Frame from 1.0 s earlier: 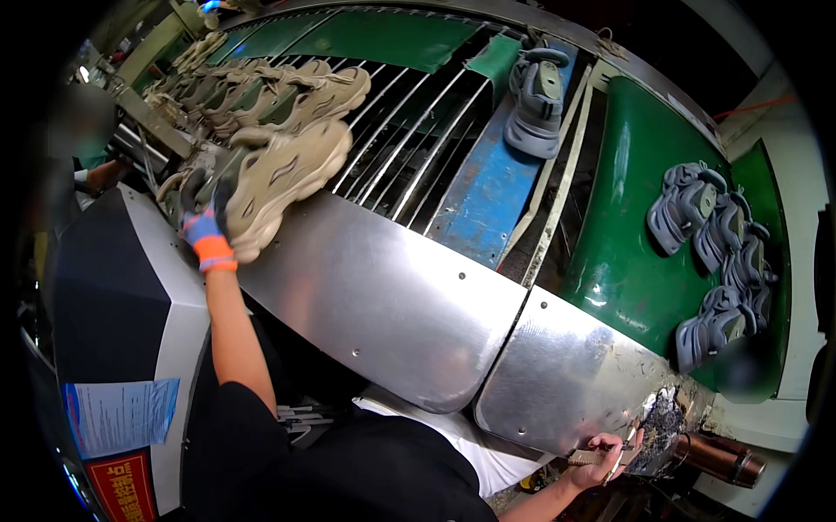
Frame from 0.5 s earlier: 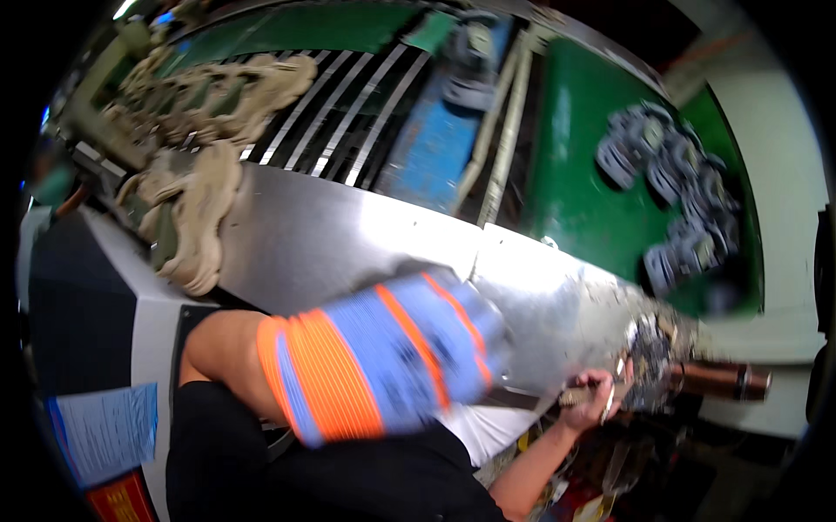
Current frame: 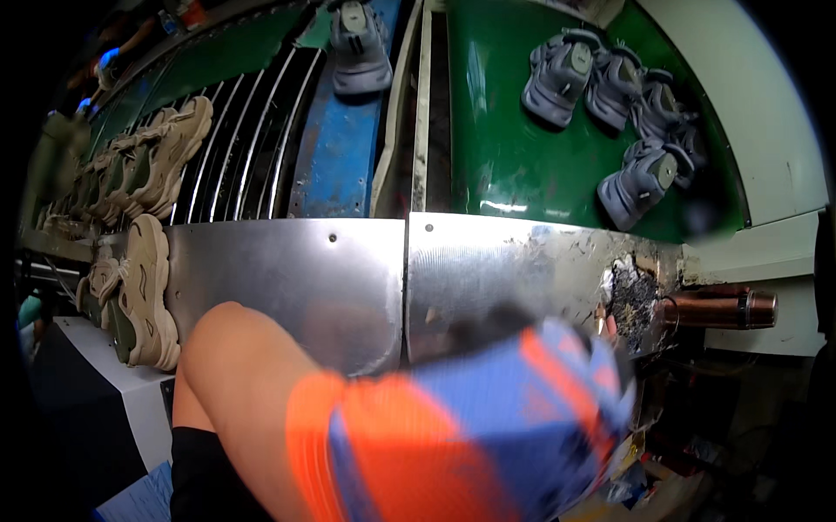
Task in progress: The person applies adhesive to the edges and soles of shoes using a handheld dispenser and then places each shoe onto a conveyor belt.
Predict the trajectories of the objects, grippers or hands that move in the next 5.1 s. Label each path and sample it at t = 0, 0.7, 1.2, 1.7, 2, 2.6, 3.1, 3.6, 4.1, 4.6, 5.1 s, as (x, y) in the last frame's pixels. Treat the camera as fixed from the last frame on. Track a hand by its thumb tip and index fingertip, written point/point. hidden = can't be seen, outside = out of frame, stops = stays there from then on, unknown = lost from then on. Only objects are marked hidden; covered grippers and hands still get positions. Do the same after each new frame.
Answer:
gray sneaker: (358, 47) (312, 53) (328, 280) (320, 270) (382, 427) (428, 355) (418, 288) (379, 242) (348, 232) (313, 225) (283, 267)
metal adhesive dispenser gun: (606, 321) (580, 352) (583, 344) (576, 336) (599, 342) (559, 437) (562, 346) (479, 347) (455, 355) (450, 360) (414, 348)
left hand: (471, 371)/(533, 294) (308, 46)/(288, 29) (246, 328)/(236, 273) (334, 153)/(341, 133) (343, 509)/(185, 260) (450, 407)/(496, 157) (456, 239)/(460, 63) (350, 90)/(396, 38) (285, 77)/(341, 55) (213, 127)/(257, 104) (186, 307)/(207, 288)
right hand: (588, 343)/(606, 316) (582, 345)/(599, 320) (580, 344)/(599, 313) (577, 336)/(597, 306) (600, 333)/(616, 309) (528, 443)/(561, 389) (518, 363)/(551, 282) (457, 353)/(475, 303) (433, 364)/(444, 318) (435, 369)/(437, 326) (397, 352)/(406, 307)

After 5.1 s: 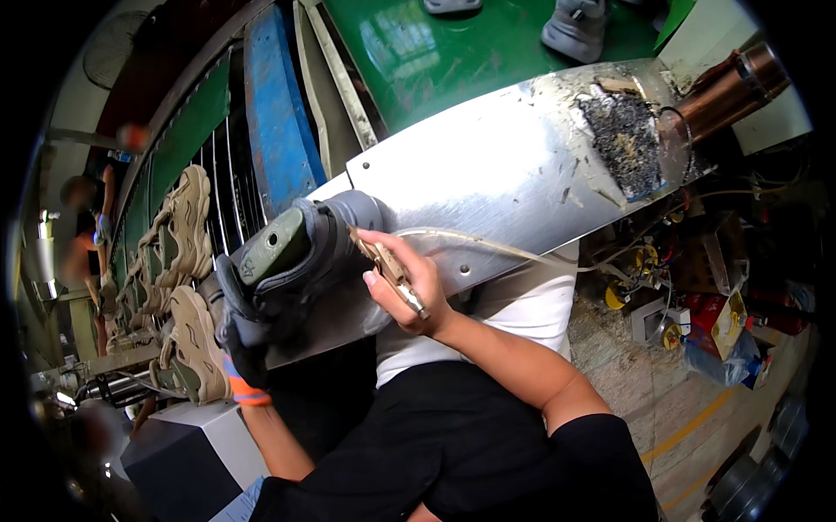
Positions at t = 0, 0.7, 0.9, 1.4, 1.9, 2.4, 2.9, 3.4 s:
gray sneaker: (298, 261) (318, 269) (316, 264) (328, 265) (329, 252) (326, 243) (299, 214) outside
metal adhesive dispenser gun: (389, 270) (382, 263) (390, 283) (477, 311) (471, 317) (563, 211) (590, 181) (585, 181)
left hand: (226, 325)/(241, 305) (308, 357)/(352, 349) (318, 348)/(367, 340) (369, 311)/(436, 315) (387, 266)/(452, 270) (216, 332)/(212, 266) (224, 256)/(233, 234) outside
right hand: (372, 279)/(365, 235) (361, 274)/(353, 241) (374, 294)/(360, 264) (459, 324)/(441, 290) (453, 327)/(450, 276) (544, 210)/(545, 169) (574, 179)/(578, 141) (560, 184)/(568, 145)

